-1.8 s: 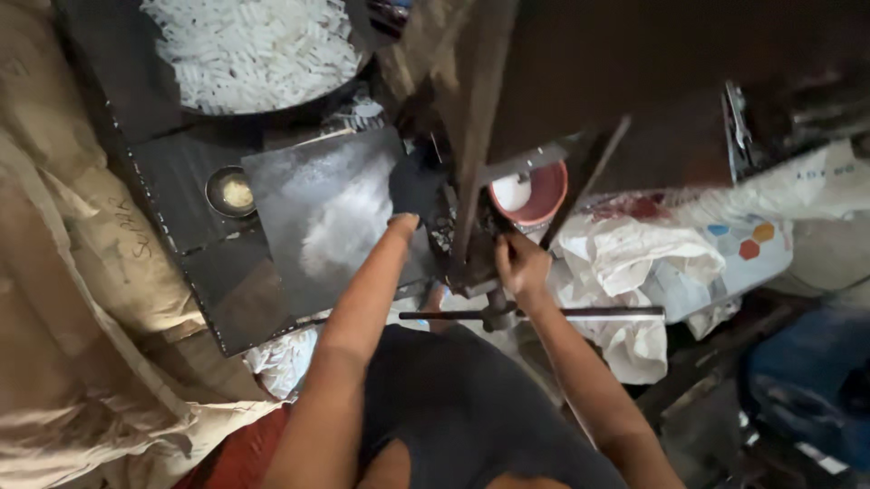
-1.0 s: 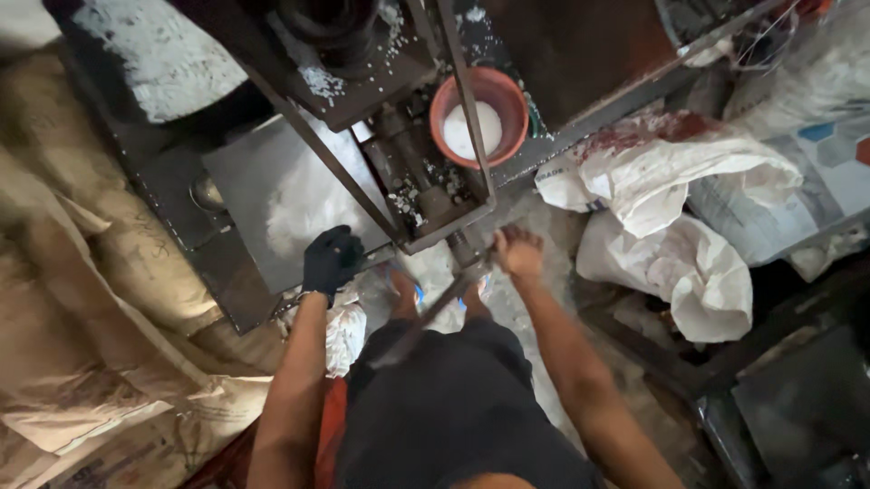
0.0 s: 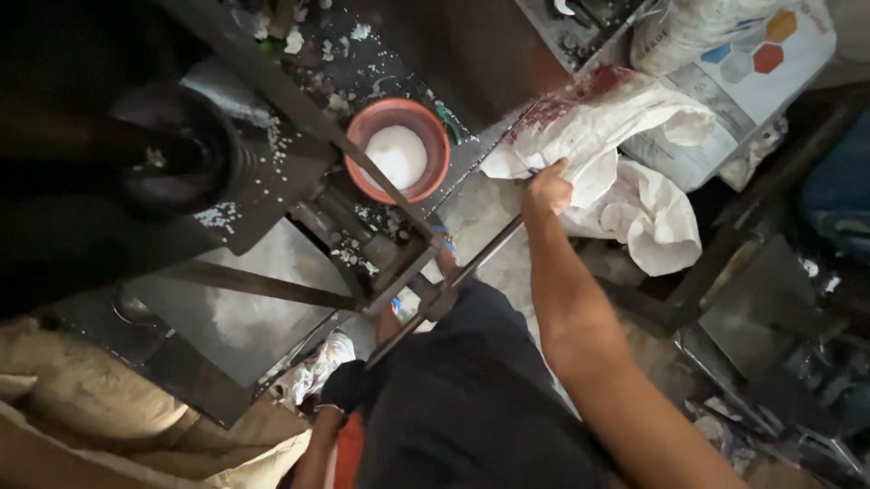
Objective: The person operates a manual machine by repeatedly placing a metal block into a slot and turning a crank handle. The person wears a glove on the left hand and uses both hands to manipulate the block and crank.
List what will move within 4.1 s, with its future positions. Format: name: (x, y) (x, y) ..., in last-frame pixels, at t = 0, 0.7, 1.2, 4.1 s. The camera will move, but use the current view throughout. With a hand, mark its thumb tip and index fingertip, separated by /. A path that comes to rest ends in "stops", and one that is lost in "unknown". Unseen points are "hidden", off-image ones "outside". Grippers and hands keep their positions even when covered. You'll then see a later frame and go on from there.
metal T-bar crank handle: (455, 281) (441, 294) stops
left hand: (372, 352)/(366, 349) (340, 249)/(347, 248) (339, 251)/(354, 261) (337, 251)/(350, 255)
right hand: (561, 154)/(546, 182) outside outside outside

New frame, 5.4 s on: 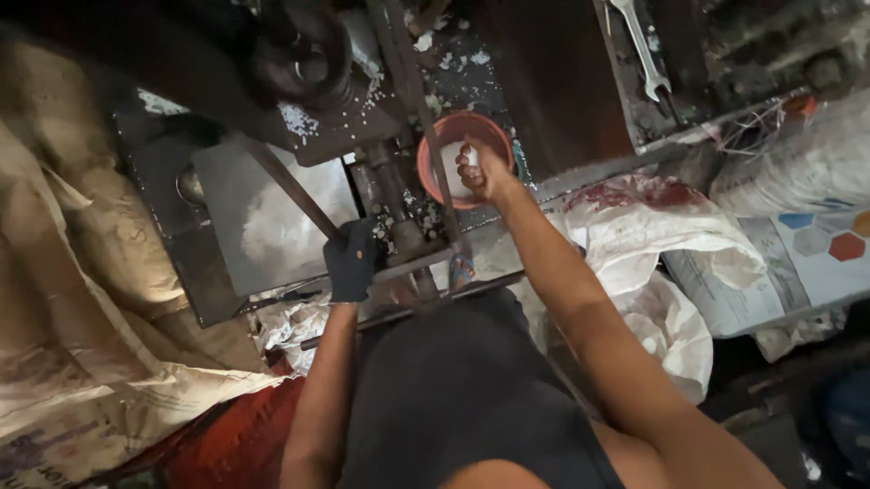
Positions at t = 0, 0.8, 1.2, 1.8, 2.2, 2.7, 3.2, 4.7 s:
metal T-bar crank handle: (424, 307) (424, 307) (424, 307) (424, 307) (424, 307) (424, 307) (424, 307) (444, 301)
handful of white plastic pellets: (469, 159) (403, 22) hidden hidden hidden hidden hidden hidden
left hand: (363, 225)/(371, 227) (367, 242)/(381, 242) (374, 241)/(384, 246) (370, 235)/(381, 242) (369, 239)/(377, 237) (370, 241)/(378, 239) (368, 238)/(379, 241) (353, 351)/(342, 344)
right hand: (467, 140)/(467, 152) outside outside outside (463, 164)/(458, 155) (474, 158)/(475, 142) (313, 149)/(323, 109) (709, 141)/(750, 126)

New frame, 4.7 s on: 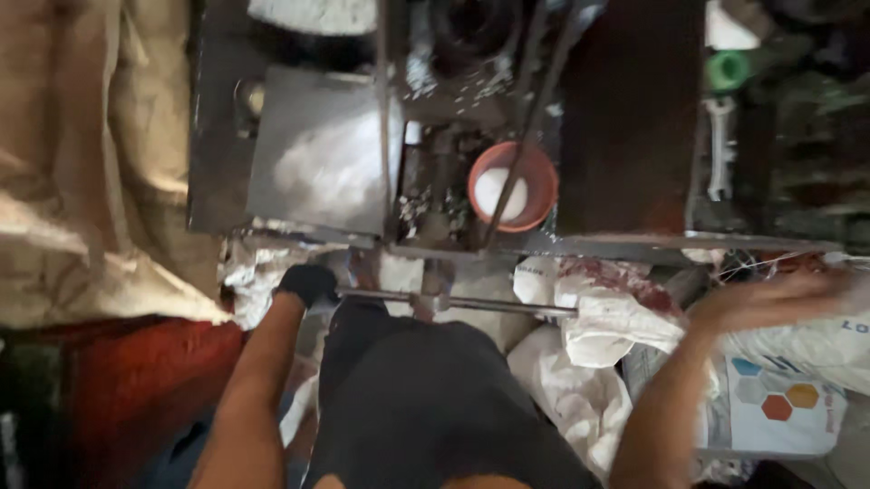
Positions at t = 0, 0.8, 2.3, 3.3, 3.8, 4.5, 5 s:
metal T-bar crank handle: (442, 300) (454, 312) (460, 318) stops
metal mold block with pins: hidden hidden hidden (323, 154) (345, 155) (345, 159) (339, 169)
left hand: (337, 302)/(329, 291) (368, 289)/(363, 288) (435, 160)/(440, 140) (310, 175)/(298, 154) (302, 180)/(308, 175) (304, 191)/(313, 185) (314, 227)/(316, 194)
right hand: (751, 275)/(789, 280) (598, 327)/(570, 350) (480, 162)/(479, 161) (337, 191)/(340, 168) (388, 175)/(408, 158) (314, 177)/(367, 147) (314, 208)/(366, 167)

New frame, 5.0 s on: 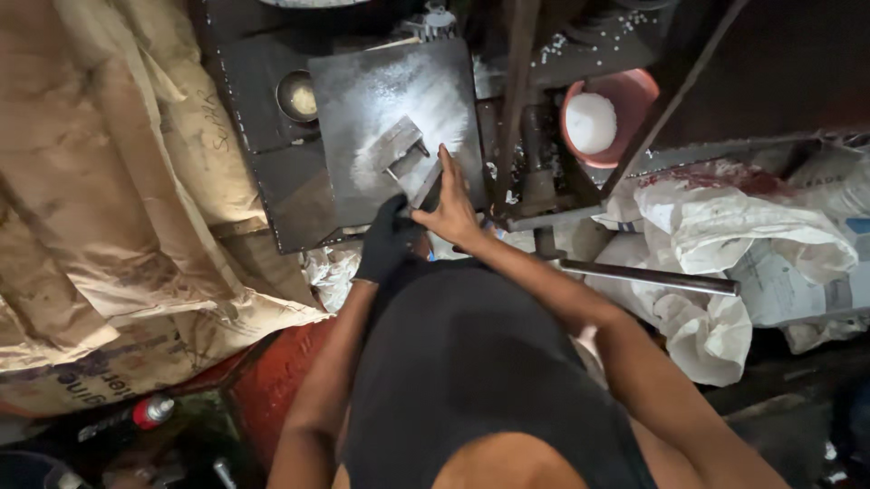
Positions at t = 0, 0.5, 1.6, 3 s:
metal mold block with pins: (408, 158) (388, 148) (384, 159) (401, 161)
left hand: (414, 230)/(401, 196) (466, 126)/(457, 98) (401, 169)/(385, 135) (402, 189)/(392, 117)
right hand: (409, 213)/(448, 147) (548, 162)/(551, 154) (550, 161)/(553, 153) (527, 189)/(530, 180)

